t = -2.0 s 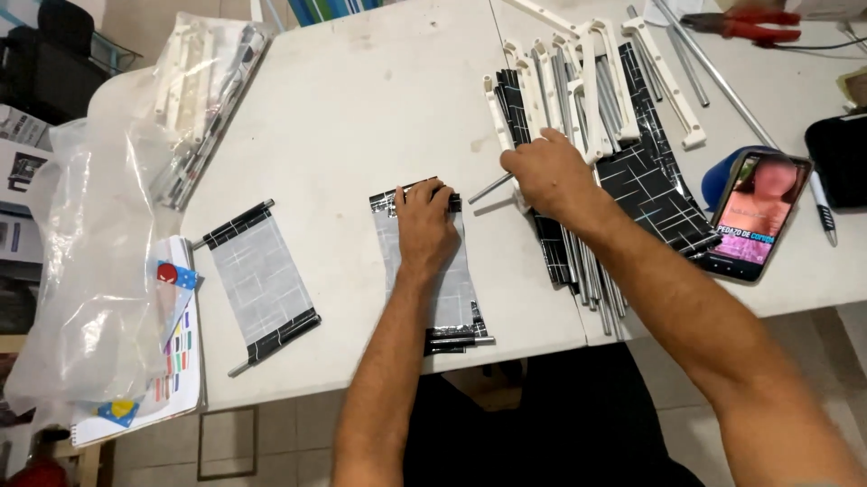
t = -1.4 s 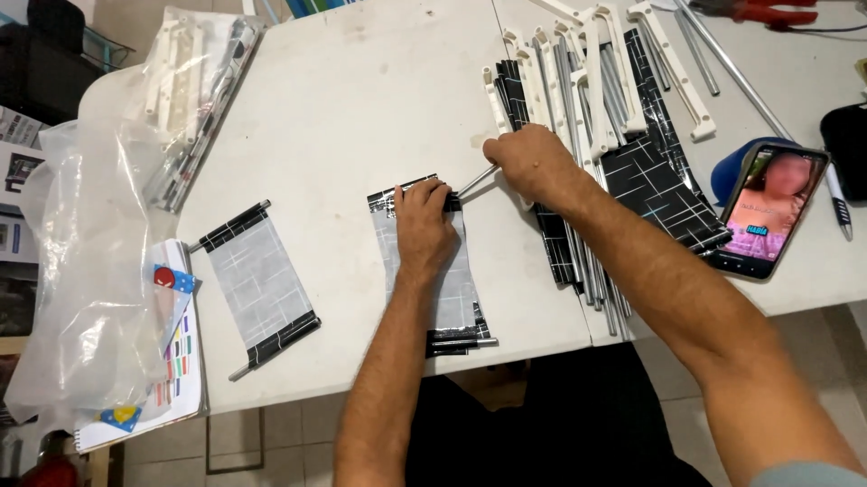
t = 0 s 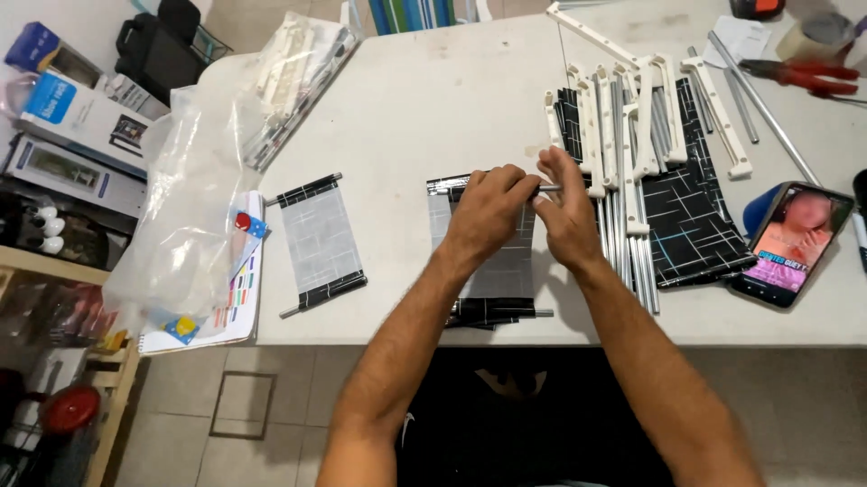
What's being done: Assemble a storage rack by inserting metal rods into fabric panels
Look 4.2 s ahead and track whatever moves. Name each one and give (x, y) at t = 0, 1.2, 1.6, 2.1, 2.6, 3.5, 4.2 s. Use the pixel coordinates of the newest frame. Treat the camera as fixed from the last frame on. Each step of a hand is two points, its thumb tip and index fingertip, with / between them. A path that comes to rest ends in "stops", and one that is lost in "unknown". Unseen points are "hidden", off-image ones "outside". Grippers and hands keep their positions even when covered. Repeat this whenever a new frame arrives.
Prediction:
grey fabric panel with black hems: (499, 257) (323, 257) stops
short metal rod: (522, 189) (314, 188) (325, 203) stops
short metal rod: hidden hidden hidden hidden hidden (663, 183) (569, 314)
short metal rod: hidden hidden hidden hidden hidden (670, 182) (578, 313)
left hand: (518, 189)/(537, 182) (311, 184)/(322, 164) (456, 301)/(452, 280) (454, 309)/(452, 303) (453, 312)/(453, 304) (458, 309)/(454, 299) (510, 323)/(504, 299)
right hand: (537, 205)/(552, 149) (542, 308)/(548, 281) (544, 307)/(547, 285) (678, 166)/(672, 153) (678, 154)/(665, 156) (656, 179)/(648, 185) (583, 330)/(573, 318)

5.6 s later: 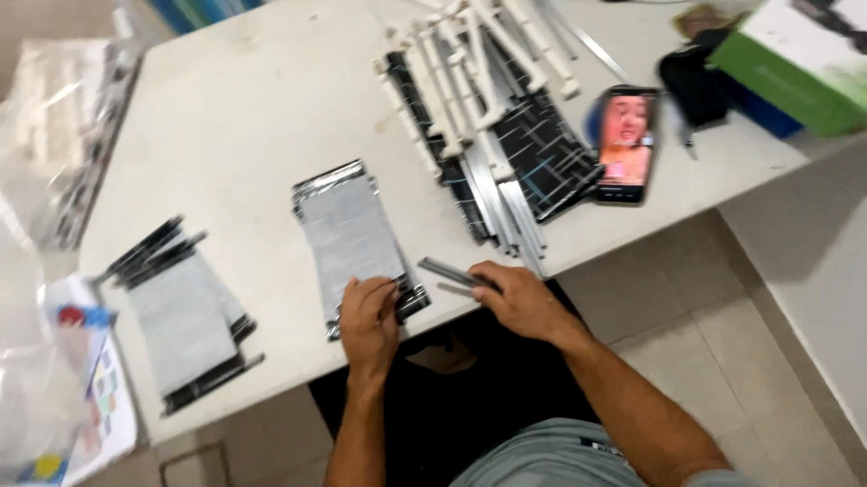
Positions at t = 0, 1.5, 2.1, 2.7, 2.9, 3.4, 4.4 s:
grey fabric panel with black hems: (352, 243) (363, 235) (368, 242) (360, 242) (380, 256) stops
short metal rod: (461, 277) (419, 293) (405, 302) (397, 313) stops
short metal rod: (465, 273) (432, 281) (406, 278) (441, 261) (450, 256) stops
left hand: (398, 294)/(396, 291) (369, 301)/(370, 289) (407, 305)/(403, 302) (401, 267)/(395, 258) (376, 192)/(371, 177) stops
right hand: (475, 291)/(463, 277) (437, 297)/(438, 286) (407, 289)/(418, 285) (433, 272)/(441, 270) (443, 262)/(442, 271) stops

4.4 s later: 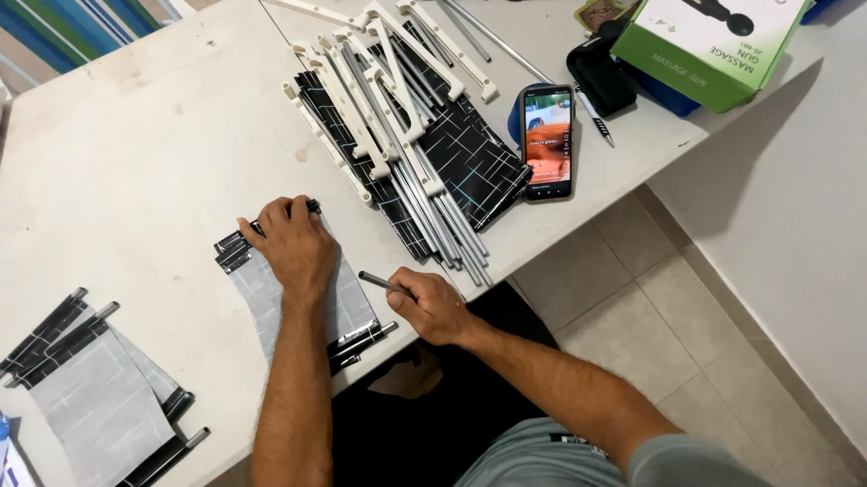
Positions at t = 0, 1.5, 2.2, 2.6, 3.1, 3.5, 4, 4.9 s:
grey fabric panel with black hems: (333, 287) (335, 287) (341, 299) (304, 330) outside outside (99, 429) (99, 429)
short metal rod: (354, 348) (354, 348) (342, 364) (331, 370) (160, 470) outside hidden hidden
short metal rod: (396, 288) (348, 203) (295, 223) (246, 313) outside outside (62, 364) (62, 364)
left hand: (312, 219)/(305, 202) (315, 219)/(315, 209) (338, 222)/(328, 226) (264, 304)/(290, 279) outside outside/(2, 389) (319, 348)/(303, 326) (311, 352)/(301, 346)
right hand: (389, 291)/(394, 301) (369, 200)/(363, 203) (329, 203)/(313, 203) (349, 328)/(338, 303) (347, 363)/(336, 343) (378, 333)/(372, 317) (401, 299)/(394, 288) (440, 99)/(446, 102)

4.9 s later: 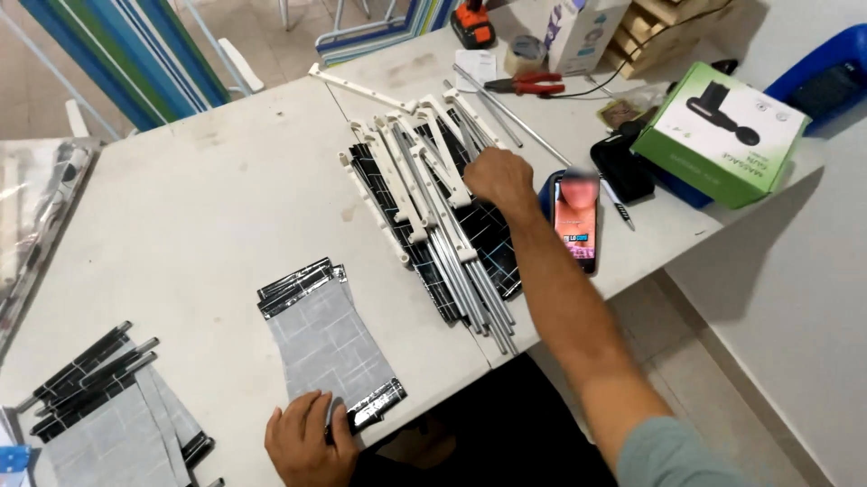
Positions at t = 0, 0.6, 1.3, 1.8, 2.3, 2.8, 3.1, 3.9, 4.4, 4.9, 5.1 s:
grey fabric panel with black hems: (329, 352) (330, 354) (331, 347) (339, 359) (340, 358) (337, 352) (337, 352) (343, 354) (358, 350) (365, 347) (366, 353)
short metal rod: (474, 152) (396, 332) (427, 368) (453, 404) (448, 407) (446, 404) (446, 408) (430, 404) (412, 403) (380, 413) (384, 430)
short metal rod: (481, 149) (421, 329) (440, 360) (462, 396) (458, 400) (457, 396) (457, 400) (431, 393) (425, 374) (394, 372) (398, 364)
left hand: (337, 405)/(328, 398) (370, 414)/(359, 405) (401, 407)/(382, 388) (405, 418)/(385, 403) (400, 414)/(385, 401) (394, 411)/(385, 400) (393, 411)/(385, 400) (393, 416)/(386, 401) (393, 412)/(390, 403) (409, 405)/(402, 393) (404, 404)/(394, 382)
right hand: (478, 174)/(482, 176) (429, 361)/(414, 356) (452, 382)/(439, 375) (476, 410)/(464, 406) (472, 413)/(459, 411) (471, 415)/(460, 413) (472, 419)/(463, 420) (456, 391)/(439, 384) (443, 389)/(435, 386) (399, 392)/(407, 390) (397, 377)/(393, 383)

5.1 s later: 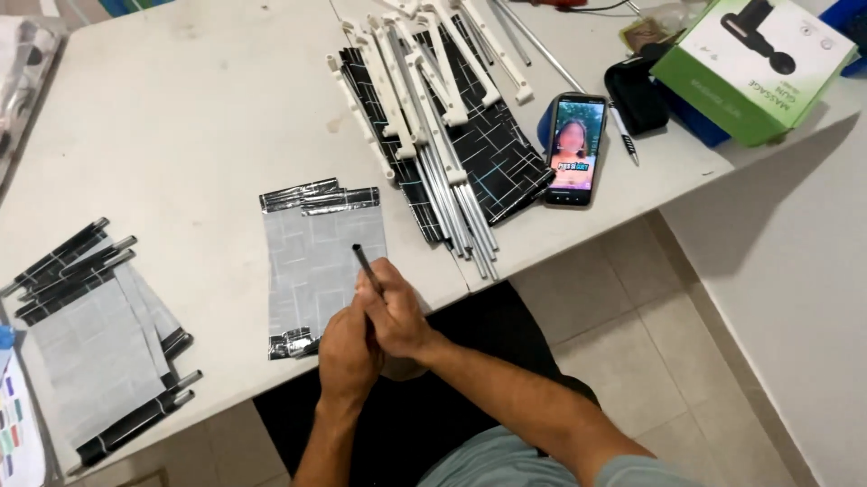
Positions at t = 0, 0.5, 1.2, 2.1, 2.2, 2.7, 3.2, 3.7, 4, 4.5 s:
grey fabric panel with black hems: (341, 264) (334, 256) (333, 259) (339, 264) (335, 267) (344, 274) (219, 341) (124, 371) (112, 356) (112, 356)
short metal rod: (355, 338) (335, 331) (335, 331) (335, 331) (327, 338) (331, 330) (240, 330) (148, 452) hidden hidden
short metal rod: (371, 275) (577, 155) (374, 189) (371, 178) (364, 182) (294, 209) (104, 390) (76, 309) (94, 303) (94, 303)
left hand: (377, 316)/(368, 294) (334, 253)/(327, 238) (328, 195)/(333, 168) (326, 196)/(335, 185) (333, 202)/(336, 190) (344, 209)/(345, 205) (139, 379)/(165, 328) (112, 287)/(98, 253) (294, 239)/(287, 211) (322, 213)/(303, 191)
right hand: (368, 285)/(366, 293) (592, 174)/(580, 144) (401, 207)/(402, 206) (395, 185)/(390, 192) (393, 186)/(387, 189) (350, 195)/(334, 152) (384, 279)/(372, 246) (381, 276)/(373, 248) (373, 286)/(372, 258) (370, 292)/(370, 263)

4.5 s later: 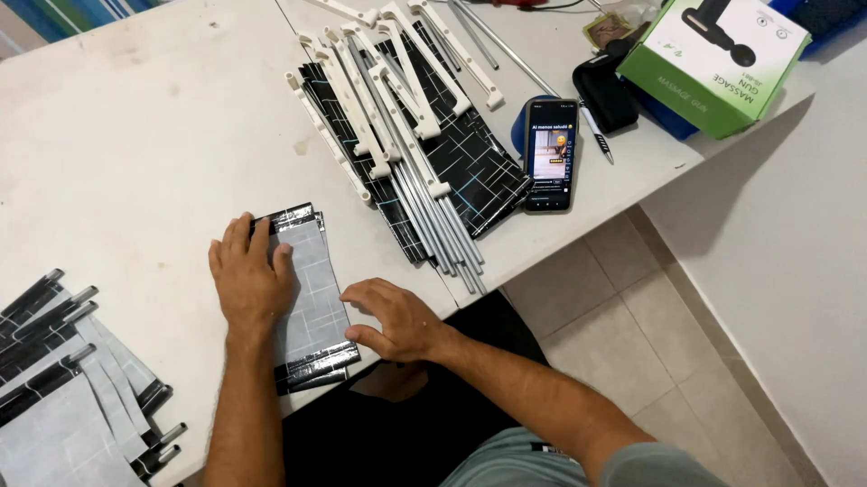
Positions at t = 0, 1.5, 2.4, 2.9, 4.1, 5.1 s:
grey fabric panel with black hems: (306, 291) (306, 291) (306, 291) (306, 291) (306, 291) (307, 337)
pair of short metal rods: (471, 38) (471, 38) (471, 38) (471, 38) (441, 12) (403, 359)
white plastic rack bracket: (459, 54) (459, 54) (459, 54) (459, 54) (523, 30) (532, 51)
left hand: (288, 244)/(265, 222) (288, 244)/(266, 221) (287, 244)/(265, 221) (286, 243)/(264, 220) (277, 248)/(261, 221) (299, 272)/(305, 235)
right hand: (345, 332)/(342, 298) (344, 333)/(341, 302) (343, 335)/(343, 304) (354, 289)/(347, 267) (440, 33)/(468, 32) (431, 365)/(416, 364)

